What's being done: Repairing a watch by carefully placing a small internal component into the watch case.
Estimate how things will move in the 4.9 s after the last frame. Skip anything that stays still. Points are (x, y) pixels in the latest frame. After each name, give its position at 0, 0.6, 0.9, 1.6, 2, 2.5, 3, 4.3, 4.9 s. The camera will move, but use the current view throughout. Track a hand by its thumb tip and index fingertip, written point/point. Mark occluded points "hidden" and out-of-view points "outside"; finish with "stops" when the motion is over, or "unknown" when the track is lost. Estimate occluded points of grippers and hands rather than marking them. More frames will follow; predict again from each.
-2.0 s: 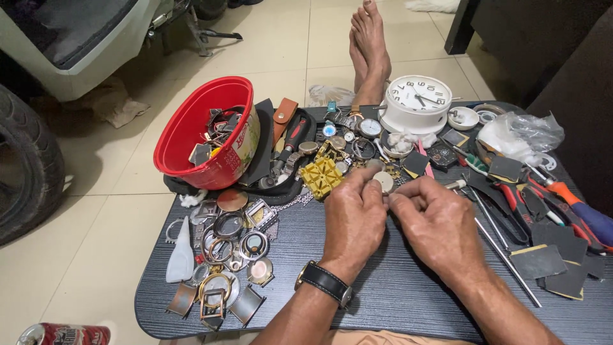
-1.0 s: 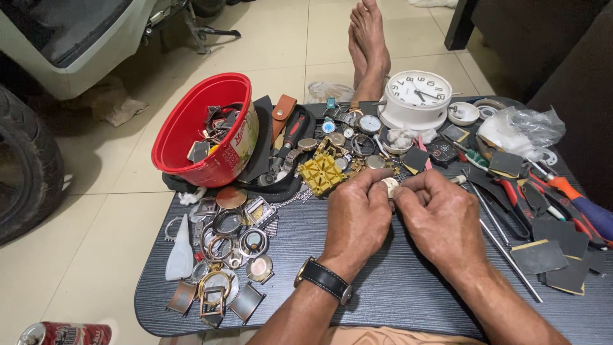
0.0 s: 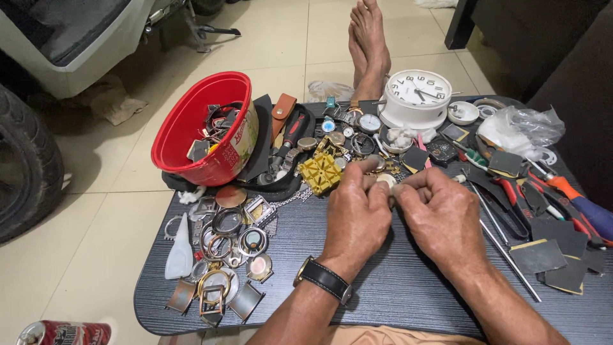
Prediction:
left hand: (374, 185)/(373, 163) (378, 185)/(373, 157) (374, 184)/(368, 158) (372, 185)/(374, 164) (377, 189)/(380, 168) (375, 188)/(376, 164) (369, 188)/(382, 175) (371, 183)/(377, 172) (373, 183)/(379, 171)

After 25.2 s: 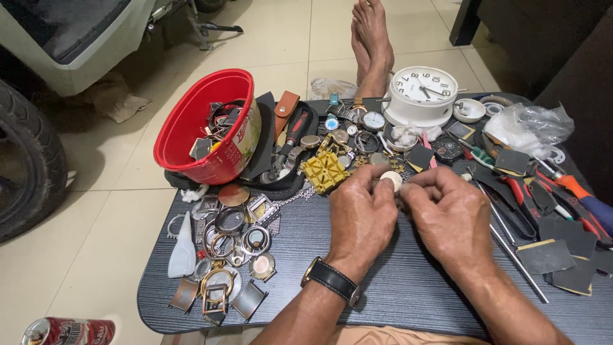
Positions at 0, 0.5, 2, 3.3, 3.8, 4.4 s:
right hand: (409, 191)/(408, 189) (407, 198)/(404, 195) stops

